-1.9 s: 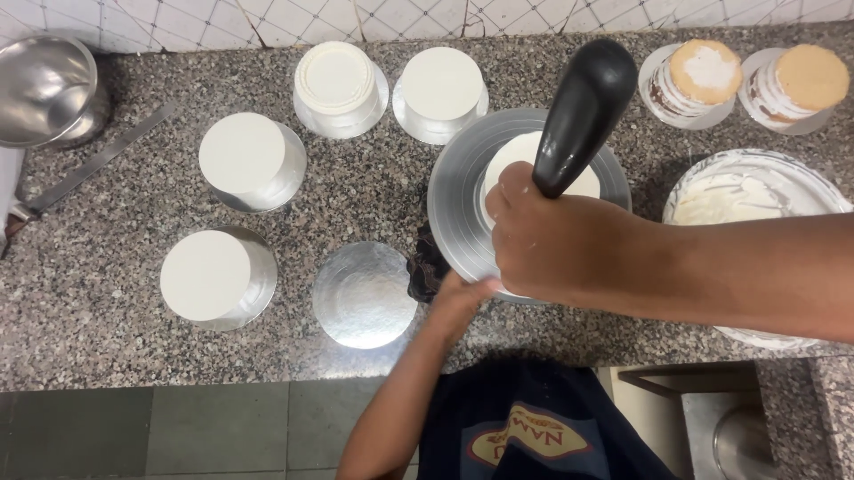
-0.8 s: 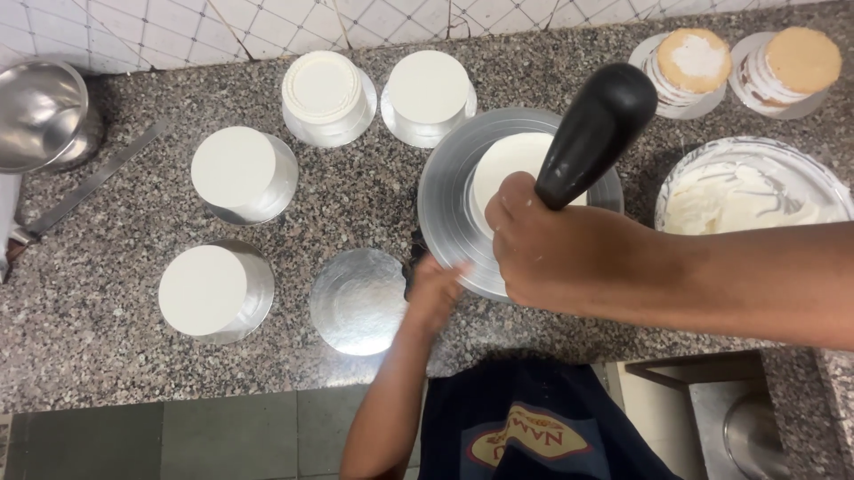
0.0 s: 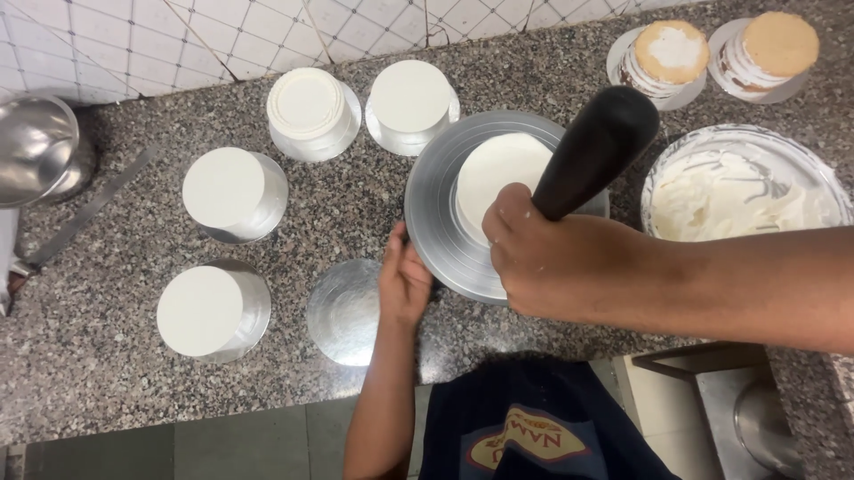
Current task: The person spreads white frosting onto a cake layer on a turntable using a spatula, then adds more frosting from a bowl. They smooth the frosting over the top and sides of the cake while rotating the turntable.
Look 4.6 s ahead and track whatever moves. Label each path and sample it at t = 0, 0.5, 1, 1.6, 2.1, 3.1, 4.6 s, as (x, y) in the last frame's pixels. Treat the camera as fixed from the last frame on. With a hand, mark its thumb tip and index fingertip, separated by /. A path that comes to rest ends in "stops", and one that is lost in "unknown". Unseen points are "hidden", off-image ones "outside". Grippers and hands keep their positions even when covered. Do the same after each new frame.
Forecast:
long metal spatula with black handle: (552, 203) (706, 214) (628, 295) (582, 282) (580, 283) (579, 285) (734, 422)
round metal cake turntable: (506, 207) (494, 205) (501, 194) (507, 202) (507, 202) (507, 202) (487, 220)
white frosted round cake: (500, 173) (500, 189) (495, 178) (499, 193) (499, 193) (499, 193) (482, 208)
left hand: (411, 244)/(417, 227) (377, 194)/(399, 189) (441, 107)/(444, 124) (560, 323)/(559, 311) (595, 323)/(593, 291) (589, 330)/(584, 297) (419, 150)/(424, 158)
right hand: (558, 239)/(560, 228) (658, 260)/(629, 246) (635, 314)/(628, 301) (596, 303)/(589, 283) (594, 303)/(586, 282) (593, 303)/(580, 288) outside/(732, 457)

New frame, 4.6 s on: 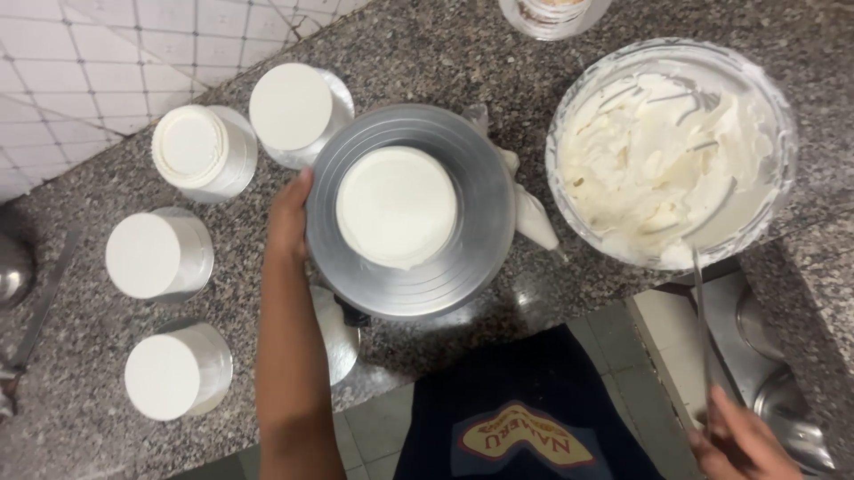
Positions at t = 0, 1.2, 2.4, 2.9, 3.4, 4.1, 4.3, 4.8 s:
long metal spatula with black handle: (707, 360) (516, 293) (511, 297) (506, 297) (504, 300) (743, 323) (639, 321) (641, 402)
white frosted round cake: (396, 207) (407, 196) (407, 196) (407, 196) (407, 196) (413, 210) (410, 204) (417, 200)
small black cloth: (354, 315) (354, 315) (354, 315) (354, 315) (354, 315) (354, 315) (347, 312) (333, 307)
left hand: (305, 171)/(322, 169) (541, 323)/(557, 304) (530, 330)/(549, 310) (524, 332)/(544, 308) (522, 333)/(541, 312) (399, 335)/(409, 319) (396, 314)/(389, 290) (390, 256)/(368, 227)
right hand: (703, 428)/(706, 397) (552, 358)/(537, 301) (548, 363)/(531, 307) (546, 362)/(529, 307) (544, 367)/(526, 310) (729, 336)/(714, 323) (651, 343)/(643, 331) (647, 401)/(649, 370)

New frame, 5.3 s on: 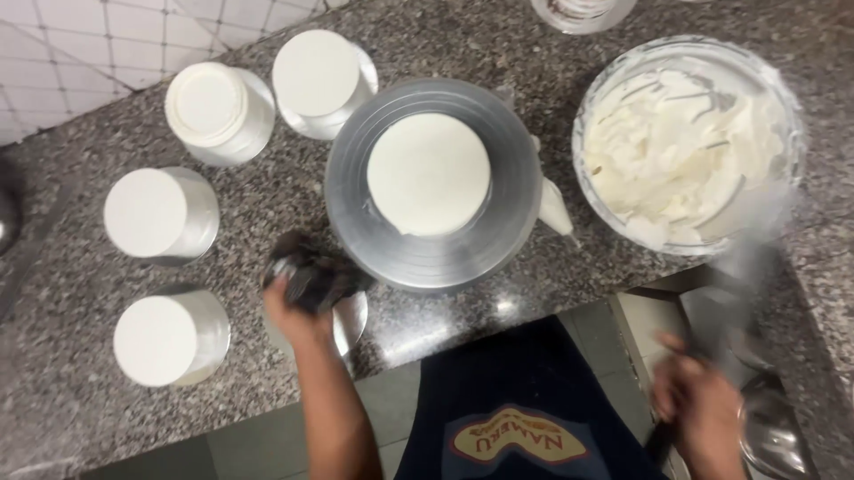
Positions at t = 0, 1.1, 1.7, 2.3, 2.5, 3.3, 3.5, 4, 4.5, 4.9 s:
long metal spatula with black handle: (714, 320) (739, 267) (720, 205) (481, 236) (471, 226) (465, 226) (465, 225) (463, 229) (463, 230) (594, 152)
round metal cake turntable: (434, 185) (427, 188) (418, 191) (412, 169) stops
white frosted round cake: (428, 175) (414, 177) (406, 183) (401, 156) stops
small black cloth: (315, 277) (345, 299) stops
left hand: (293, 277)/(287, 254) (323, 150)/(335, 160) (376, 295)/(385, 289) (433, 311)/(450, 302) (424, 302)/(446, 293) (457, 300)/(441, 292) (462, 298)/(439, 290) (459, 312)/(437, 293) (450, 327)/(438, 291) (530, 294)/(541, 260)
right hand: (678, 361)/(656, 344) (729, 305)/(771, 262) (665, 220)/(707, 191) (455, 295)/(467, 293) (457, 280)/(465, 286) (447, 275)/(459, 276) (447, 274)/(459, 275) (444, 277)/(461, 280) (443, 285)/(458, 279) (549, 218)/(551, 183)

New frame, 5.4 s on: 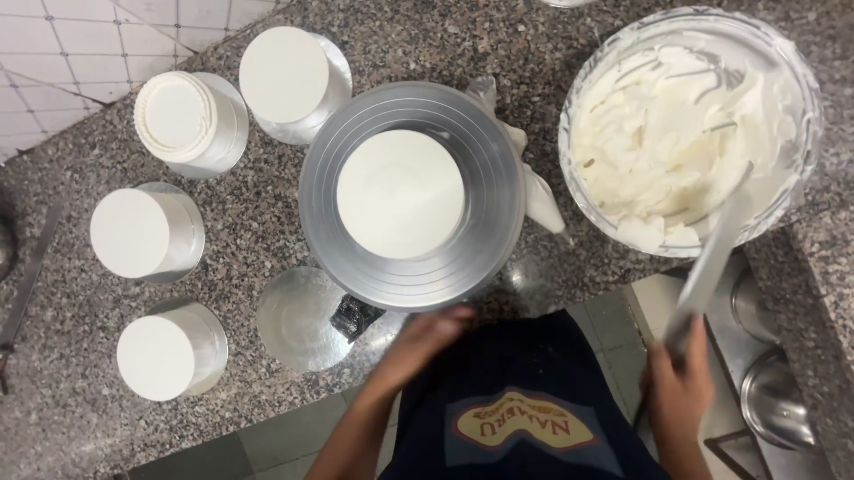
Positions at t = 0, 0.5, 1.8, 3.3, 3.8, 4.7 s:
long metal spatula with black handle: (694, 296) (851, 427) (464, 246) (466, 241) (466, 248) (705, 311)
round metal cake turntable: (412, 196) (418, 170) (417, 134) (417, 134) (417, 134) (422, 182)
white frosted round cake: (400, 193) (404, 162) (407, 128) (407, 128) (407, 128) (410, 180)
left hand: (439, 320)/(460, 312) (307, 136)/(324, 133) (464, 308)/(444, 304) (457, 296)/(441, 298) (453, 308)/(440, 304) (448, 318)/(453, 291)
right hand: (654, 347)/(696, 317) outside (446, 313)/(477, 318) (444, 306)/(469, 312) (442, 320)/(473, 322) (670, 353)/(718, 321)

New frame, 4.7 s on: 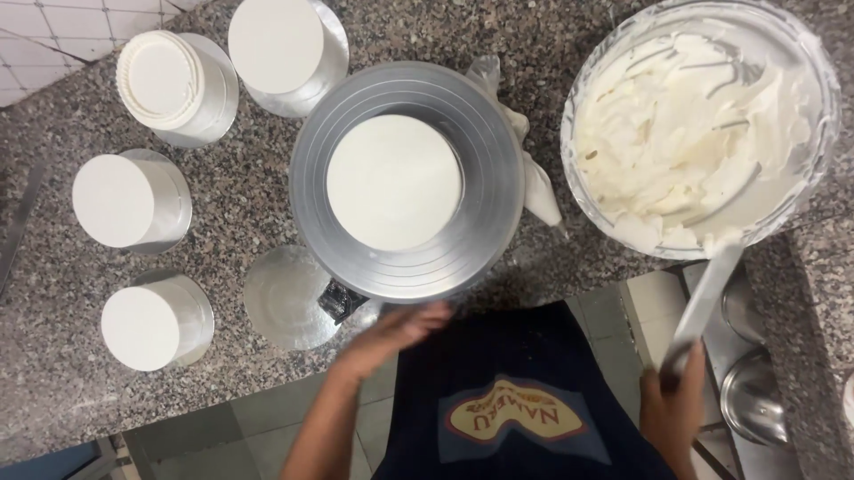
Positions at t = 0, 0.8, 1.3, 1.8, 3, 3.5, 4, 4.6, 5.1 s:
long metal spatula with black handle: (689, 331) (540, 271) (544, 291) (544, 297) (538, 290) (539, 294) (675, 319) (675, 292) (538, 326)
round metal cake turntable: (407, 183) (408, 190) (411, 197) (411, 199) (413, 193) (415, 190) (409, 197) (413, 167) (413, 167)
white frosted round cake: (394, 181) (397, 186) (401, 190) (401, 193) (401, 188) (405, 185) (398, 193) (405, 158) (405, 158)
small black cloth: (342, 301) (342, 301) (342, 301) (342, 301) (342, 301) (342, 301) (360, 294) (382, 285) (364, 277)
left hand: (424, 326)/(435, 295) (346, 314)/(367, 310) (383, 312)/(371, 287) (450, 357)/(448, 332) (394, 311)/(393, 302) (421, 325)/(416, 315) (362, 295)/(362, 278) (407, 293)/(370, 260) (368, 242)/(348, 218)
right hand: (650, 370)/(701, 342) (556, 318)/(553, 266) (555, 317)/(545, 264) (551, 316)/(542, 268) (551, 323)/(549, 268) (551, 330)/(551, 274) (686, 350)/(687, 311) (648, 351)/(683, 313) (549, 380)/(560, 331)

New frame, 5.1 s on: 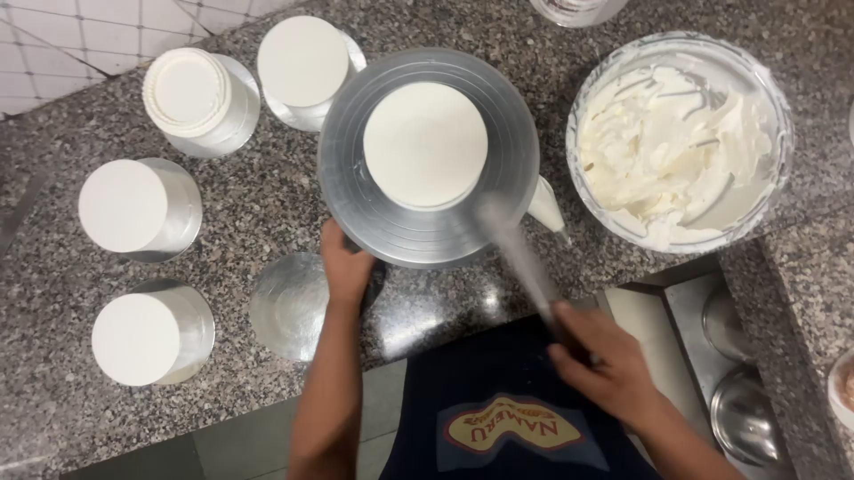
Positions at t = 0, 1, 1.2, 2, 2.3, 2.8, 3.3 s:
long metal spatula with black handle: (544, 296) (626, 269) (615, 261) (698, 269) (705, 264) (668, 175) (470, 241)
round metal cake turntable: (428, 159) (423, 160) (421, 158) (413, 176) (407, 195) (406, 184) (405, 148)
white frosted round cake: (426, 145) (419, 148) (413, 146) (402, 168) (394, 190) (392, 176) (393, 150)
small black cloth: (372, 273) (375, 294) stops
left hand: (377, 239)/(357, 218) (302, 183)/(327, 180) (313, 111)/(326, 116) (364, 254)/(385, 248) (334, 256)/(350, 257) (299, 157)/(314, 159) (430, 314)/(420, 304)
right hand: (557, 347)/(566, 296) (610, 315)/(599, 287) (610, 296)/(596, 250) (698, 263)/(733, 226) (691, 298)/(718, 237) (603, 212)/(653, 169) (441, 316)/(458, 303)

